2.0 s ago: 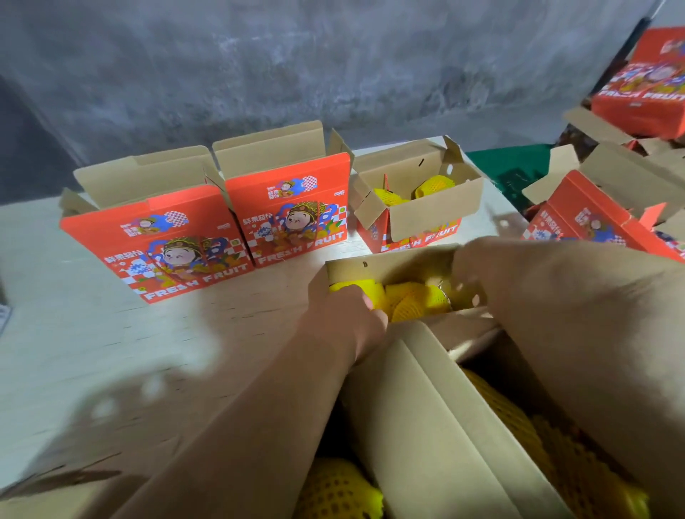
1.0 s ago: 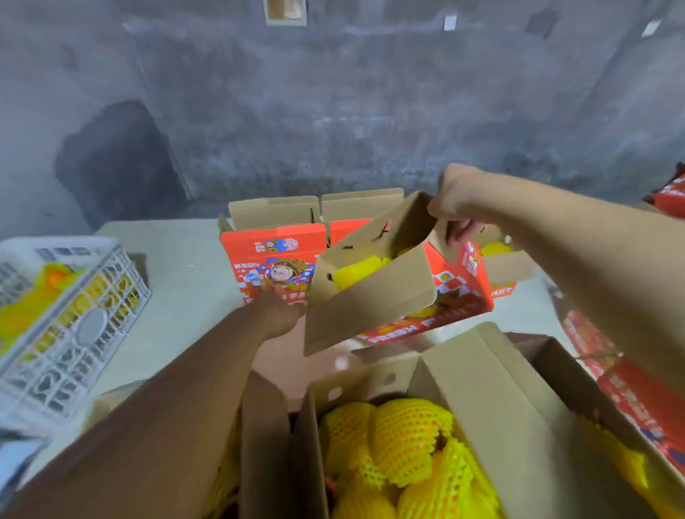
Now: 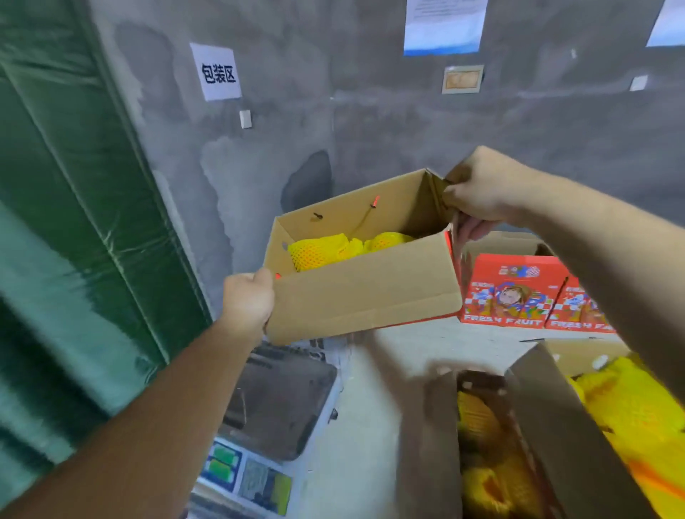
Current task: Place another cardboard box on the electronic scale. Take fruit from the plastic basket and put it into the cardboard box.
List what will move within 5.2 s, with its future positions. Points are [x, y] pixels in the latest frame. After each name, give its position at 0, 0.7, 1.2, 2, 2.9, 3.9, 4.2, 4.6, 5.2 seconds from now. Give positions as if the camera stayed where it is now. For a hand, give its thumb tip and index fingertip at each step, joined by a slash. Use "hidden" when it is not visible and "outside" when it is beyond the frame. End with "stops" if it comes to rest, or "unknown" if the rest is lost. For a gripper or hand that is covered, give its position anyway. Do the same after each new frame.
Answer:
open red cardboard fruit box: [364, 260] [260, 343] [275, 379] [275, 369] stops
orange fruit in yellow foam net: hidden hidden hidden hidden [294, 295] [310, 307] [308, 321] [308, 322] [289, 297]
orange fruit in yellow foam net: hidden hidden [343, 277] [343, 277] [343, 277] [343, 277] [343, 277] [343, 277] [328, 283]
orange fruit in yellow foam net: hidden hidden hidden hidden [355, 301] [355, 301] [357, 299] [356, 301] [340, 307]
left hand: [260, 280]/[253, 292] [138, 340]/[141, 366] [179, 356]/[184, 368] [110, 380]/[127, 368] [285, 295]/[291, 292] [318, 318]/[308, 297] [314, 328]/[303, 311] [312, 331]/[303, 313] [290, 304]/[292, 286]
right hand: [463, 198]/[452, 219] [309, 309]/[300, 321] [269, 381]/[287, 374] [170, 401]/[168, 384] [319, 290]/[329, 278] [335, 305]/[347, 291] [335, 299]/[345, 285] [341, 298]/[342, 288] [326, 294]/[334, 273]

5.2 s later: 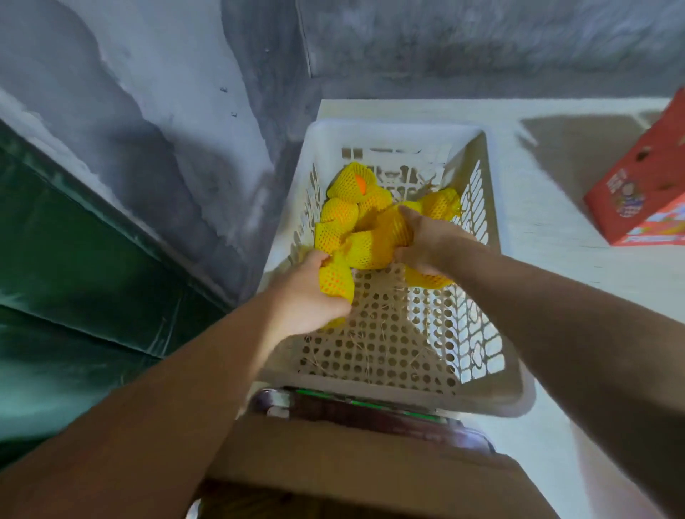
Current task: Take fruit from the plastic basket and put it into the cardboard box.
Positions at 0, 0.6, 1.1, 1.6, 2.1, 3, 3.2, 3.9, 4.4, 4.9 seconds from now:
orange fruit in yellow foam net: [335, 281] outside hidden hidden hidden hidden hidden hidden hidden hidden
orange fruit in yellow foam net: [396, 226] outside outside outside outside outside outside outside outside outside
orange fruit in yellow foam net: [428, 270] outside hidden hidden hidden hidden hidden hidden hidden hidden
left hand: [346, 304]/[329, 249] outside unknown

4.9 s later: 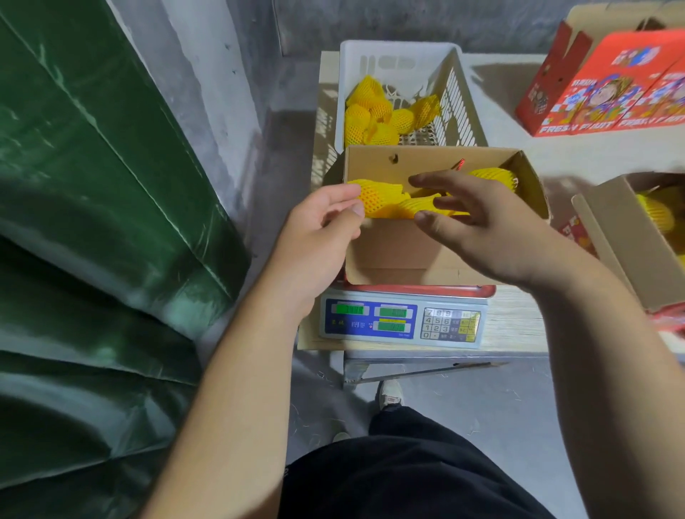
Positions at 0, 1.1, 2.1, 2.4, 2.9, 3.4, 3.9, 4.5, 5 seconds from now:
orange fruit in yellow foam net: [356, 124] [356, 124] [385, 114] [393, 112] [293, 195] [302, 199] [326, 163] [355, 154] [376, 183]
orange fruit in yellow foam net: [382, 135] [382, 135] [422, 81] [448, 64] [460, 105] hidden hidden hidden hidden
left hand: [355, 205]/[362, 184] [382, 137]/[384, 111] [415, 96]/[395, 91] [404, 50]/[398, 63] [237, 170]/[280, 173] [228, 173]/[275, 177] [279, 170]/[300, 160] [276, 162]/[296, 171] [300, 207]/[306, 190]
right hand: [417, 215]/[409, 180] [402, 131]/[403, 93] [413, 82]/[410, 89] [433, 50]/[423, 68] [428, 128]/[450, 105] [305, 247]/[304, 163] [322, 181]/[316, 156] [335, 192]/[345, 138] [379, 209]/[381, 156]

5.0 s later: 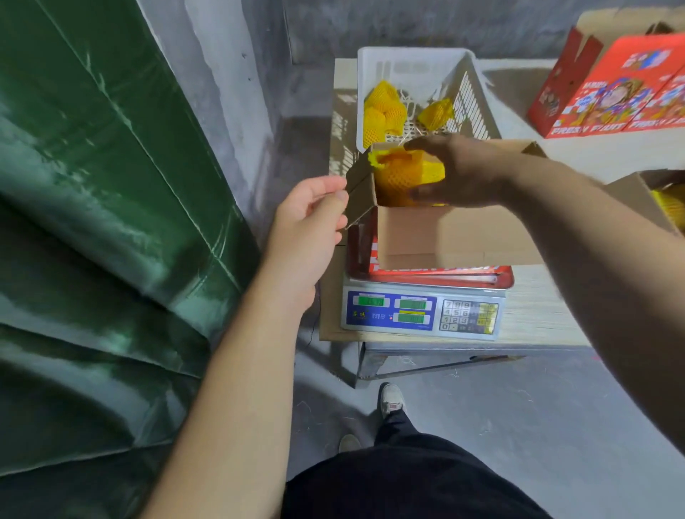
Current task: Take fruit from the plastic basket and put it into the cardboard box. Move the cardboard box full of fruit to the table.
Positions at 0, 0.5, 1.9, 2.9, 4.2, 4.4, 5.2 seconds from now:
left hand: [341, 192]/[347, 177] [354, 196]/[363, 180] [388, 124]/[388, 113] [388, 145]/[385, 136] [367, 190]/[366, 179] [369, 204]/[374, 194] [386, 183]/[379, 170]
right hand: [409, 198]/[409, 150] [400, 189]/[391, 141] [406, 195]/[393, 148] [450, 128]/[437, 110] [530, 198]/[526, 173] [523, 209]/[519, 187] [536, 196]/[545, 179]

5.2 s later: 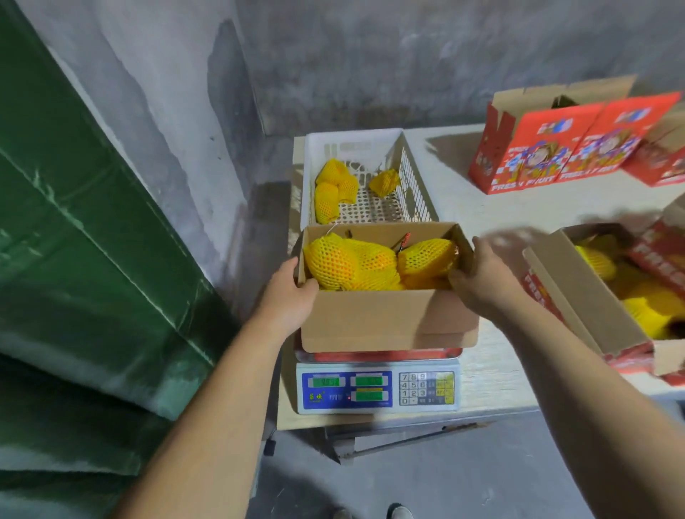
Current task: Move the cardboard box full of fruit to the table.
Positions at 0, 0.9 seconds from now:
open red cardboard fruit box: [385, 287] [544, 174]
left hand: [315, 275]/[310, 260] [482, 173]/[486, 177]
right hand: [456, 274]/[464, 255] [627, 139]/[618, 143]

